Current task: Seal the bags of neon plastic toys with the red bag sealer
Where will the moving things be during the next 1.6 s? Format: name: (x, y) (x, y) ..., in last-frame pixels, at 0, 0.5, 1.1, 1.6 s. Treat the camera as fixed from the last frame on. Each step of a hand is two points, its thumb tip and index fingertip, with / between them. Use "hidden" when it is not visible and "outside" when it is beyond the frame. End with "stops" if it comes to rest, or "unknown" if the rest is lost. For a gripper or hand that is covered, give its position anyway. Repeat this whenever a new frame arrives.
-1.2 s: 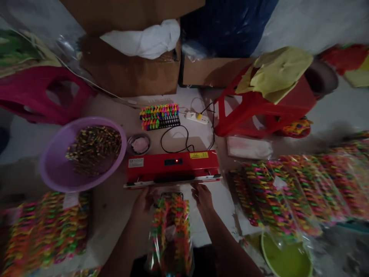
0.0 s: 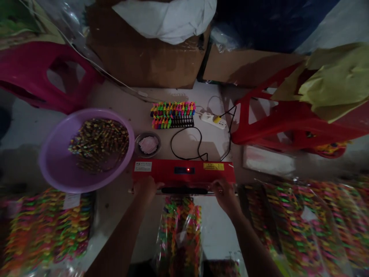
left hand: (160, 182)/(151, 187) (160, 179)/(158, 181) (159, 177)/(159, 180) (161, 178)/(159, 169)
right hand: (215, 184)/(211, 186) (212, 177)/(208, 178) (207, 181)/(206, 182) (206, 185)/(198, 175)

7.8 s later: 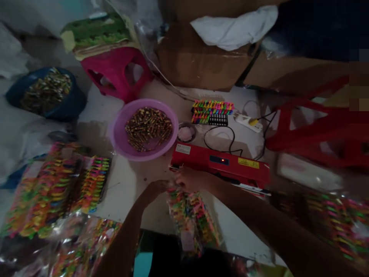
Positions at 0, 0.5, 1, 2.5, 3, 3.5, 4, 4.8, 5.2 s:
clear bag of neon plastic toys: (191, 217) (196, 222) (201, 227) (218, 217) stops
right hand: (181, 188)/(182, 189) (268, 250)/(265, 256) (256, 265)/(242, 213) (260, 191)/(255, 189) (242, 179)/(241, 181) (244, 176)/(243, 178) (241, 176)/(240, 178) (240, 176)/(241, 178) (239, 213)/(235, 197)

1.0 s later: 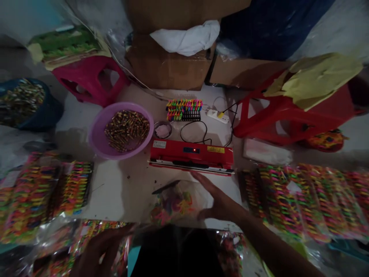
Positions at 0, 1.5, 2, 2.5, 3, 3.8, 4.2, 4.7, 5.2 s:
clear bag of neon plastic toys: (175, 206) (191, 197) (191, 198) (191, 199) (191, 198) (190, 198) (190, 198) (195, 199) (192, 196)
left hand: (117, 245)/(125, 230) (165, 164)/(165, 164) (176, 158)/(172, 160) unknown
right hand: (200, 216)/(194, 183) (223, 170)/(221, 170) (211, 163)/(210, 165) (212, 161)/(212, 163) (210, 161)/(210, 163) (209, 161)/(210, 163) (205, 190)/(206, 179) (210, 177)/(209, 177) (212, 153)/(210, 155)

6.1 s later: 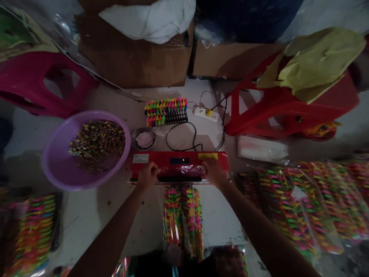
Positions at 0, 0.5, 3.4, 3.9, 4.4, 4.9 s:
clear bag of neon plastic toys: (183, 221) (259, 204) stops
clear bag of neon plastic toys: (33, 231) (33, 231) hidden (166, 251) (171, 271) (181, 256)
left hand: (158, 168)/(157, 170) (158, 168)/(157, 163) unknown
right hand: (203, 165)/(203, 169) (203, 168)/(202, 169) (213, 221)/(208, 212) outside outside outside/(207, 254)

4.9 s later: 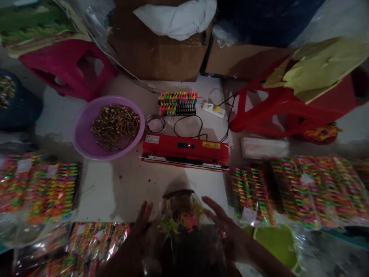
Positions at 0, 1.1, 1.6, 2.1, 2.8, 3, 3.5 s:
clear bag of neon plastic toys: (181, 218) (176, 215) (181, 196) (181, 196) (180, 193) (180, 192) (180, 189)
left hand: (159, 260)/(156, 215) (151, 192)/(160, 196) (165, 160)/(169, 164) (166, 154)/(160, 154) (162, 148)/(161, 149) (162, 148)/(164, 146) (164, 146)/(161, 141)
right hand: (209, 245)/(205, 209) (204, 196)/(198, 200) (200, 164)/(201, 167) (205, 158)/(207, 163) (203, 158)/(203, 160) (202, 154)/(202, 156) (201, 157)/(200, 156)

